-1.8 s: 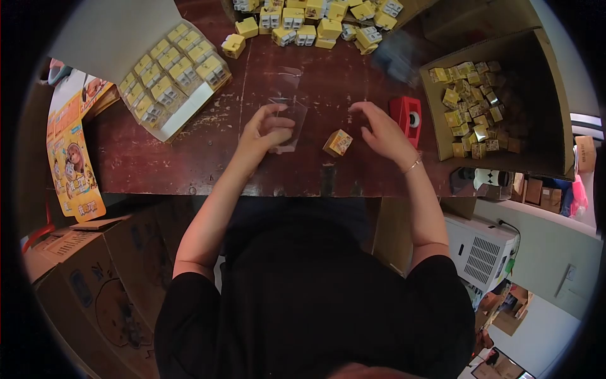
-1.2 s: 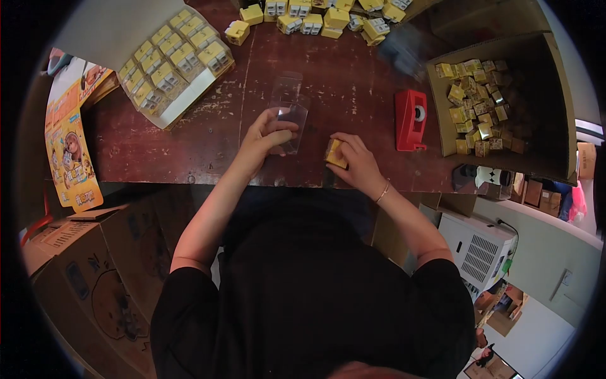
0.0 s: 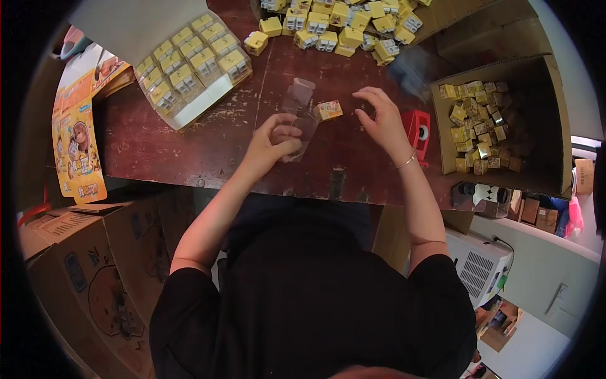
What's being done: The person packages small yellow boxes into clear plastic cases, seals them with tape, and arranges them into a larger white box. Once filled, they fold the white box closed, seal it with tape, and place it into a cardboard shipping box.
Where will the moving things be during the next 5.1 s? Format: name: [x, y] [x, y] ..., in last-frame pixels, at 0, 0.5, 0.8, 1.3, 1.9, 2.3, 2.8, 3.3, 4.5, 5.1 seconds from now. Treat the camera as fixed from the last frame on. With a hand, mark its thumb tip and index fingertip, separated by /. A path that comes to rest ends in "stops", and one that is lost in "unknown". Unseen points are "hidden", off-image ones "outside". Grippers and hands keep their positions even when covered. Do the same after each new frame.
clear plastic case: [298, 133] [284, 128] [285, 137] [272, 124] [252, 145] [270, 144] [310, 138] [327, 147] [351, 161] [361, 167]
small yellow printed box: [329, 111] [327, 89] [295, 112] [262, 126] [252, 157] [267, 156] [294, 158] hidden hidden hidden
yellow keyboard keychain: [256, 43] [256, 43] [256, 43] [256, 43] [259, 50] [338, 130] [376, 127] [332, 144] [351, 161] [361, 166]
left hand: [299, 144]/[294, 120] [284, 141]/[277, 119] [290, 148]/[281, 119] [281, 131]/[269, 109] [235, 138]/[257, 122] [260, 131]/[276, 121] [311, 152]/[311, 131] [335, 164]/[333, 133] [352, 152]/[360, 141] [362, 173]/[376, 151]
right hand: [358, 112]/[357, 96] [324, 98]/[341, 78] [305, 125]/[294, 106] [291, 149]/[275, 129] [262, 60]/[255, 40] [338, 139]/[332, 110] [386, 141]/[375, 114] [354, 146]/[338, 131] [334, 172]/[358, 131] [342, 179]/[368, 141]

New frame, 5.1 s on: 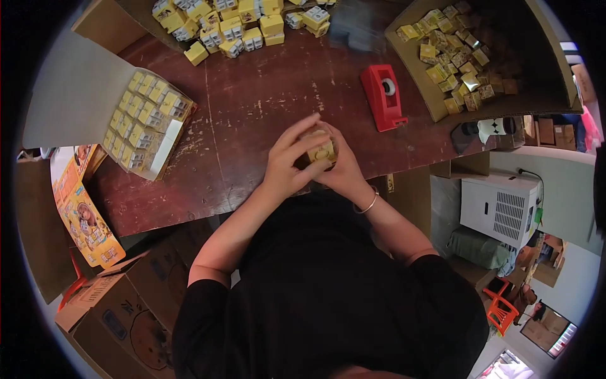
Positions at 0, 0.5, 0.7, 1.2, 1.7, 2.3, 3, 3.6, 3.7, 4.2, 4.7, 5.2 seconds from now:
clear plastic case: [320, 152] [319, 137] [341, 128] [350, 118] [340, 115] [334, 126] [349, 109] [322, 120] [313, 124] [225, 176] [159, 129] [161, 125]
small yellow printed box: hidden hidden hidden hidden hidden [318, 130] [351, 109] [325, 119] [315, 123] [229, 183] hidden hidden
yellow keyboard keychain: [321, 151] [322, 136] [343, 127] [352, 117] [343, 114] [341, 124] hidden hidden hidden [213, 166] [159, 126] [160, 124]
red tape dispenser: [383, 97] [375, 91] [349, 73] stops
left hand: [323, 158]/[324, 131] [323, 152]/[320, 123] [340, 141]/[344, 113] [349, 134]/[355, 108] [335, 125]/[339, 98] [333, 142]/[325, 98] [355, 128]/[355, 98] [318, 127]/[318, 101] [310, 133]/[307, 107] [200, 162]/[216, 151] [167, 137]/[151, 123] [159, 137]/[129, 133]
right hand: [308, 171]/[321, 121] [372, 120]/[393, 102] [353, 102]/[367, 84] [368, 98]/[366, 99] [356, 128]/[349, 131] [333, 136]/[339, 117] [369, 98]/[370, 97] [331, 128]/[328, 127] [317, 129]/[316, 127] [246, 187]/[219, 163] [384, 28]/[389, 35] [373, 23]/[375, 26]

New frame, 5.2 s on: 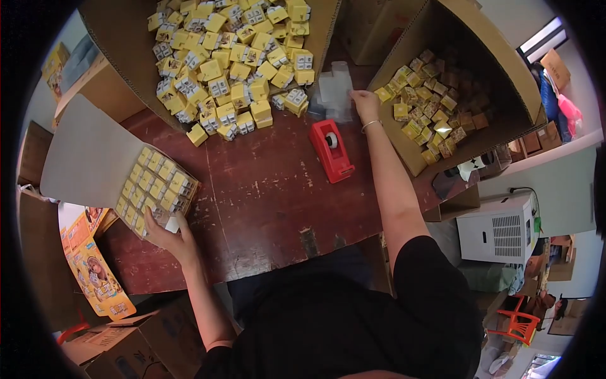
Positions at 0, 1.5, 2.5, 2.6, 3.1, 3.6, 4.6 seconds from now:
clear plastic case: hidden [320, 197] [290, 195] [287, 193] [281, 206] [293, 234] [335, 225]
cardboard carton of yellow printed boxes: [450, 93] [449, 107] [439, 106] stops
left hand: [172, 213]/[145, 208] [297, 183]/[298, 177] [277, 187]/[277, 182] [263, 185]/[264, 177] [282, 218]/[273, 193] [283, 232]/[291, 220] [289, 220]/[291, 189]
right hand: [349, 93]/[351, 95] [457, 153]/[476, 145] [310, 202]/[307, 172] [306, 208]/[303, 179] [291, 224]/[287, 183] [292, 250]/[284, 224] [340, 228]/[338, 205]

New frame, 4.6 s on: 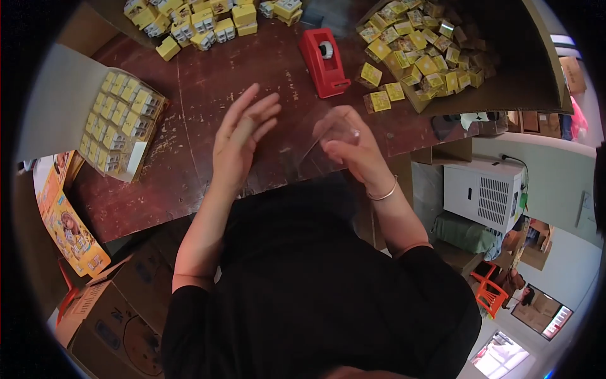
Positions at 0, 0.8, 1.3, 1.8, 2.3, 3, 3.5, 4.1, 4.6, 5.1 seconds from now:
clear plastic case: [324, 144] [264, 124] [262, 133] [253, 140] [235, 128] [218, 140] [222, 143] [238, 134] [237, 142] [270, 139]
small yellow printed box: [378, 101] [364, 118] [338, 132] [269, 120] [227, 134] [224, 152] [222, 170] [249, 146] [248, 153] hidden
yellow keyboard keychain: [288, 8] [288, 8] [288, 8] [288, 8] [288, 8] [259, 59] [244, 99] [237, 131] [235, 136] [271, 138]
left hand: [267, 133]/[272, 96] [265, 133]/[268, 113] [264, 136]/[261, 112] [267, 153]/[250, 121] [239, 135]/[222, 117] [207, 129]/[221, 118] [227, 151]/[226, 140] [256, 147]/[235, 119] [236, 136]/[231, 116] [262, 131]/[263, 114]
right hand: [330, 147]/[329, 119] [356, 130]/[373, 110] [331, 143]/[340, 116] [275, 130]/[261, 111] [258, 133]/[239, 121] [268, 68]/[249, 51] [262, 103]/[234, 85] [256, 132]/[258, 132] [249, 149]/[246, 116] [265, 157]/[269, 105]

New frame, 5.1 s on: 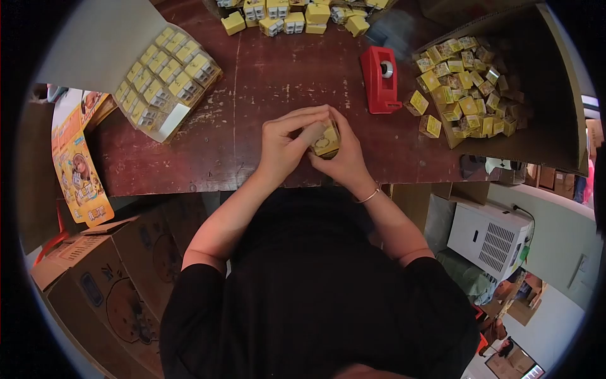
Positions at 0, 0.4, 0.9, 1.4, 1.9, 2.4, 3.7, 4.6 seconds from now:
clear plastic case: [324, 138] [346, 145] [380, 123] [371, 115] [371, 131] [377, 115] [251, 165] [154, 120]
small yellow printed box: hidden hidden hidden hidden hidden [375, 115] [256, 173] hidden
yellow keyboard keychain: [325, 137] [346, 144] [381, 123] [371, 114] [372, 129] hidden [250, 148] [153, 119]
left hand: [321, 128]/[326, 113] [345, 148]/[357, 126] [373, 136]/[381, 113] [365, 128]/[369, 102] [367, 149]/[369, 117] [380, 133]/[380, 103] [240, 142]/[252, 132] [175, 132]/[157, 119]
right hand: [312, 154]/[329, 106] [326, 160]/[345, 115] [393, 97]/[391, 96] [399, 132]/[394, 132] [362, 131]/[375, 114] [400, 100]/[400, 98] [281, 170]/[259, 149] [387, 43]/[393, 40]

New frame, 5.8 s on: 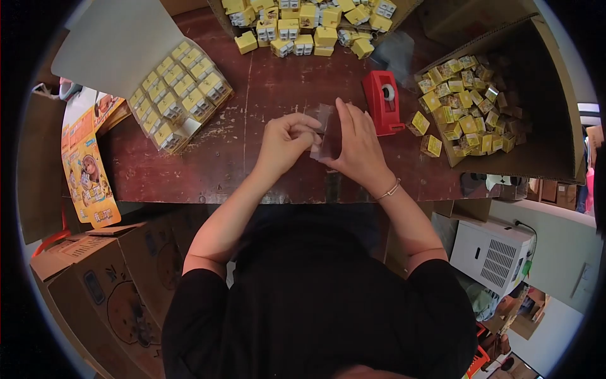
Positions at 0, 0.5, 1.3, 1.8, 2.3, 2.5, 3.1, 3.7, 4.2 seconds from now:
clear plastic case: [327, 133] [325, 137] [325, 140] [332, 178] [334, 176] [343, 175] [342, 184] [358, 136] [329, 141]
small yellow printed box: [432, 146] [432, 146] [432, 146] [432, 146] [432, 146] [432, 146] [432, 146] [433, 146] [385, 158]
left hand: [311, 133]/[319, 126] [312, 147]/[322, 135] [328, 157]/[324, 133] [329, 159]/[334, 148] [338, 142]/[343, 139] [337, 141]/[342, 137] [346, 162]/[357, 156] [356, 144]/[361, 126] [327, 145]/[336, 135]
right hand: [326, 155]/[340, 99] [320, 160]/[332, 105] [333, 145]/[333, 121] [325, 183]/[315, 155] [329, 179]/[325, 160] [338, 181]/[330, 164] [348, 175]/[345, 152] [433, 141]/[452, 136] [375, 166]/[395, 151]

